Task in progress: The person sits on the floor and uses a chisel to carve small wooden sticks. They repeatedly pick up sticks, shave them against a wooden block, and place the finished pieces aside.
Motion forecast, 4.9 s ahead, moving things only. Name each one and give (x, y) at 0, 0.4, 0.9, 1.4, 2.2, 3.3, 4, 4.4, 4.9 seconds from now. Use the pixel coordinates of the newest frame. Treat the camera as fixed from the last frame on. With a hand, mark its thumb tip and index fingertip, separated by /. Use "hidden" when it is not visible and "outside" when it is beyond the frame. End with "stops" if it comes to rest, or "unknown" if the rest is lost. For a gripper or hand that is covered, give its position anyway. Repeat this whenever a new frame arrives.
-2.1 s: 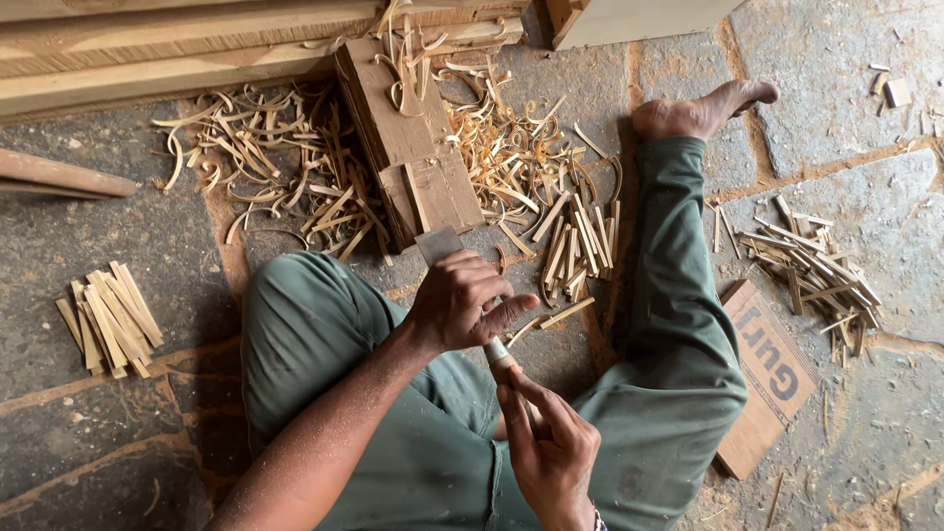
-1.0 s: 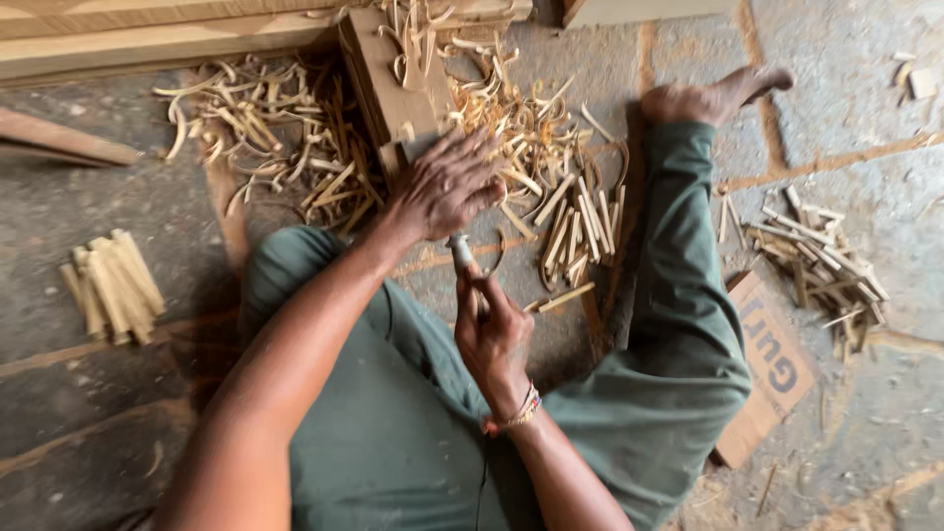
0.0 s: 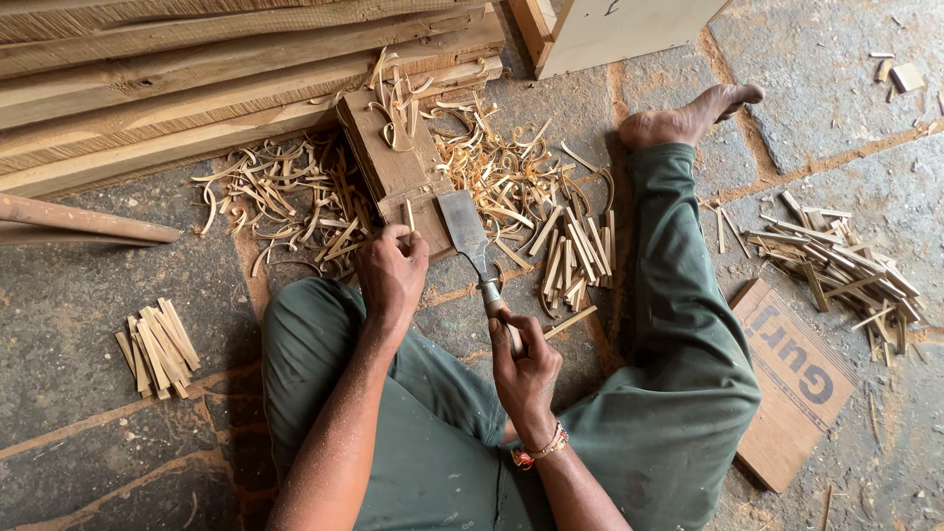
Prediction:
wide chisel with wooden handle: (484, 277) (483, 272) (499, 273) (513, 347) (504, 351) (504, 329) (475, 286) (490, 304) (470, 280)
left hand: (416, 235)/(412, 240) (424, 220)/(419, 223) (421, 202)/(416, 212) (544, 328)/(518, 315) (543, 342)/(521, 312) (540, 333)/(500, 325) (503, 264)/(510, 237) (524, 294)/(521, 268) (502, 252)/(503, 233)
right hand: (496, 322)/(502, 318) (498, 316)/(502, 314) (514, 319)/(520, 307) (541, 393)/(544, 368) (528, 399)/(529, 386) (536, 384)/(538, 372) (493, 328)/(496, 330) (514, 352)/(518, 347) (487, 315)/(489, 316)

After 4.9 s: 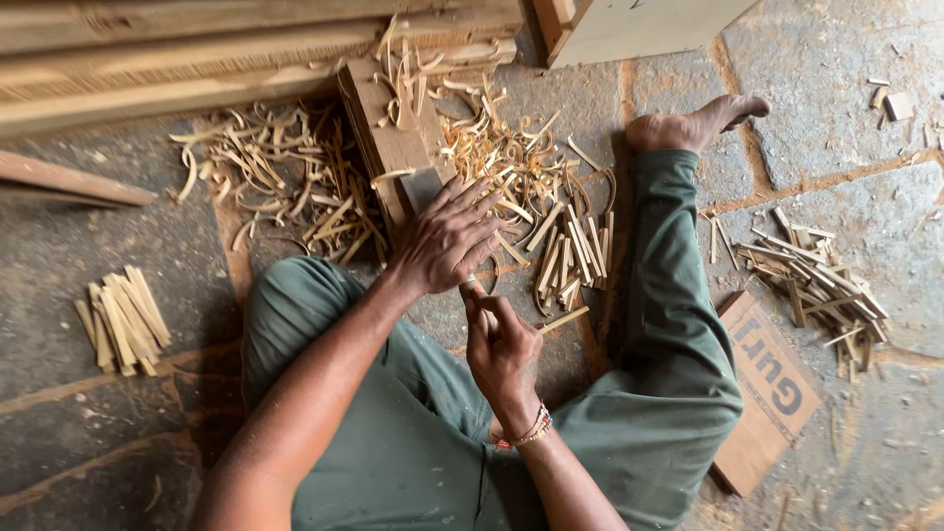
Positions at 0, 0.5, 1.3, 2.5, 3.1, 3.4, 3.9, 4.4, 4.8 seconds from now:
wide chisel with wooden handle: (460, 268) (487, 252) (576, 232) (455, 266) (448, 270) stops
left hand: (494, 242)/(495, 224) (418, 222)/(410, 218) (434, 172)/(439, 175) (388, 244)/(398, 231) (393, 244)/(402, 235) (389, 247)/(398, 236) stops
right hand: (475, 305)/(477, 306) (504, 302)/(505, 292) (578, 278)/(571, 278) (477, 305)/(479, 301) (462, 316)/(468, 311) (459, 318)/(467, 310) (454, 320)/(462, 313) (447, 322)/(455, 313) (456, 318)/(462, 309)

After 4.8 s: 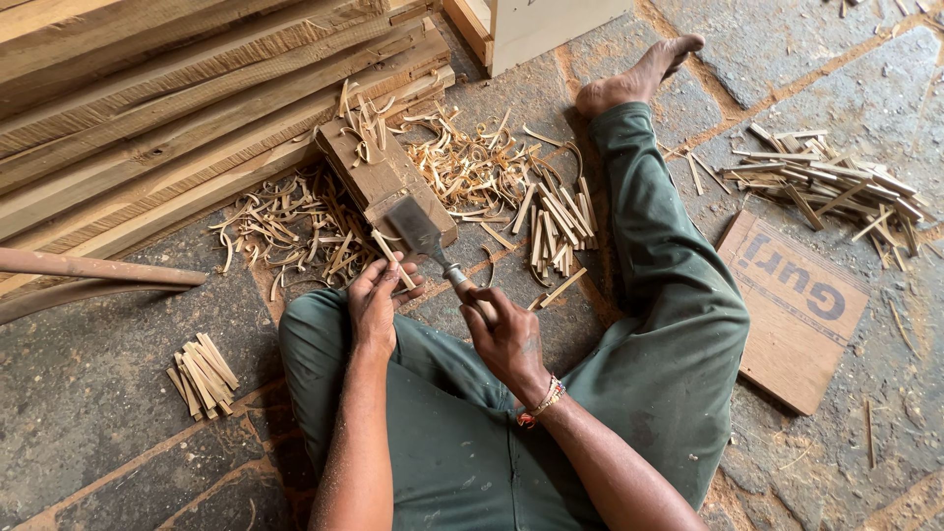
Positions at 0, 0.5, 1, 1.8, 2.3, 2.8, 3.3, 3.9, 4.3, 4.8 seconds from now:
wide chisel with wooden handle: (447, 267) (448, 267) (487, 241) (454, 264) stops
small thin wooden stick: (394, 260) (358, 257) (391, 257) (414, 270) (437, 295) (422, 274) (443, 286) (432, 268) (427, 273) (428, 292)
left hand: (394, 265)/(401, 256) (366, 260)/(362, 256) (398, 263)/(392, 257) (428, 284)/(419, 271) (440, 290)/(428, 278) (420, 280)/(426, 277) (438, 288)/(423, 282) (430, 285)/(421, 277) (423, 282)/(409, 280) (422, 289)/(413, 285)
right hand: (469, 308)/(473, 300) (471, 302)/(476, 290) (499, 284)/(507, 275) (465, 307)/(481, 286) stops

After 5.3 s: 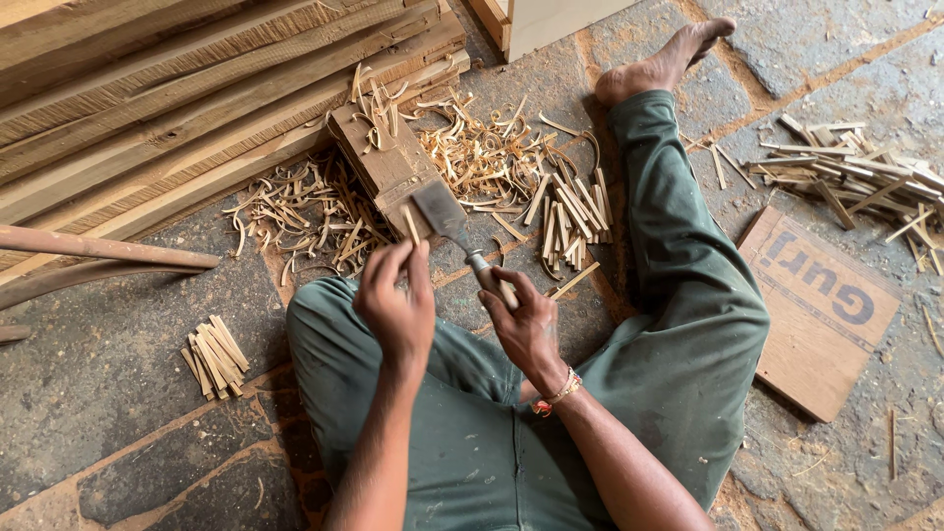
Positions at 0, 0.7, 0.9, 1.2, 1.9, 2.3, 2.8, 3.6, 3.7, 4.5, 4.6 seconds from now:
wide chisel with wooden handle: (470, 252) (497, 247) (500, 260) (490, 307) (490, 304) (469, 255) (481, 239) (486, 307) (483, 301) (500, 234) (501, 236)
small thin wooden stick: (411, 229) (413, 217) (413, 215) (412, 212) (412, 212) (411, 209) stops
left hand: (420, 248)/(414, 242) (409, 200)/(400, 203) (436, 195)/(445, 202) (519, 269)/(506, 278) (525, 273)/(522, 253) (506, 208)/(510, 186) (454, 221)/(452, 211) (512, 274)/(513, 266) (509, 266)/(512, 255) (422, 207)/(413, 215) (427, 205)/(412, 216)
right hand: (486, 292)/(496, 272) (513, 288)/(525, 264) (520, 309)/(530, 283) (511, 362)/(516, 332) (510, 350)/(508, 337) (485, 289)/(486, 292) (505, 279)/(506, 265) (512, 348)/(510, 337) (507, 344)/(506, 336) (521, 273)/(521, 264) (523, 273)/(522, 264)

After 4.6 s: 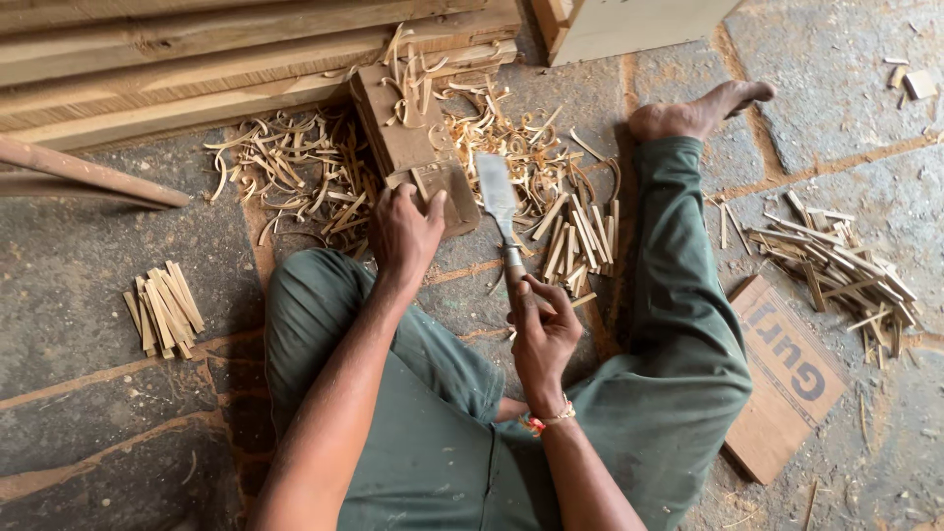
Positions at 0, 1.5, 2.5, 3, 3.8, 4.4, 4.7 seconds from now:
wide chisel with wooden handle: (509, 245) (463, 253) (424, 251) (428, 250) (436, 259) (466, 260) (476, 251)
small thin wooden stick: (420, 187) (139, 308) (213, 300) stops
small flat wooden stick: (549, 217) (549, 217) (547, 197) (564, 193) (528, 273) (542, 283) (494, 240)
left hand: (435, 192)/(415, 198) (129, 290)/(126, 296) (537, 197)/(540, 202) (556, 198)/(549, 200) (519, 268)/(515, 224) (544, 287)/(539, 268) (451, 237)/(441, 213)
right hand: (523, 288)/(523, 278) (475, 290)/(480, 285) (415, 322)/(429, 321) (418, 319)/(435, 305) (436, 299)/(441, 295) (456, 307)/(464, 271) (469, 294)/(487, 278)

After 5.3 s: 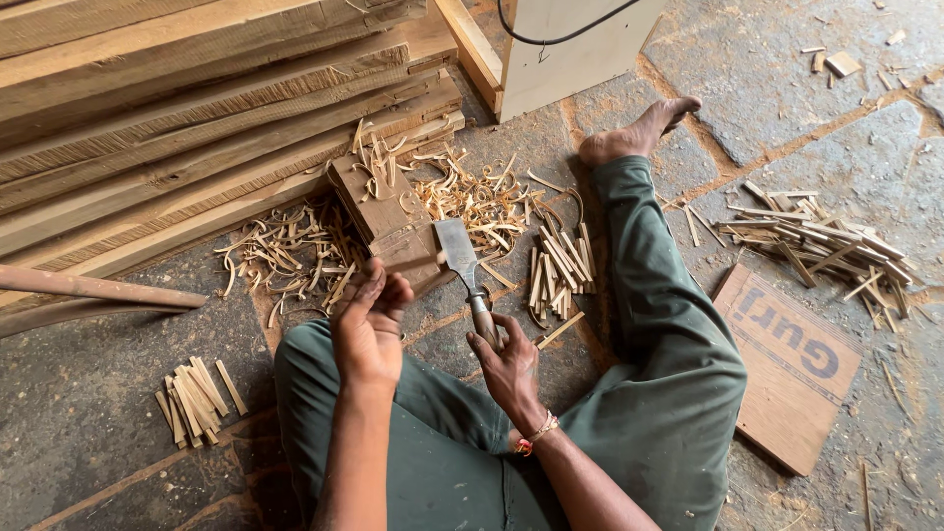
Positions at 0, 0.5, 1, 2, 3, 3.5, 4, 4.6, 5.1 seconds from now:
left hand: (374, 281)/(376, 267) (399, 284)/(388, 291) (383, 278)/(386, 274) (425, 285)/(413, 267) (415, 287)/(403, 256) (420, 275)/(421, 267) (427, 276)/(423, 267) (429, 277)/(424, 260) (425, 279)/(420, 268)

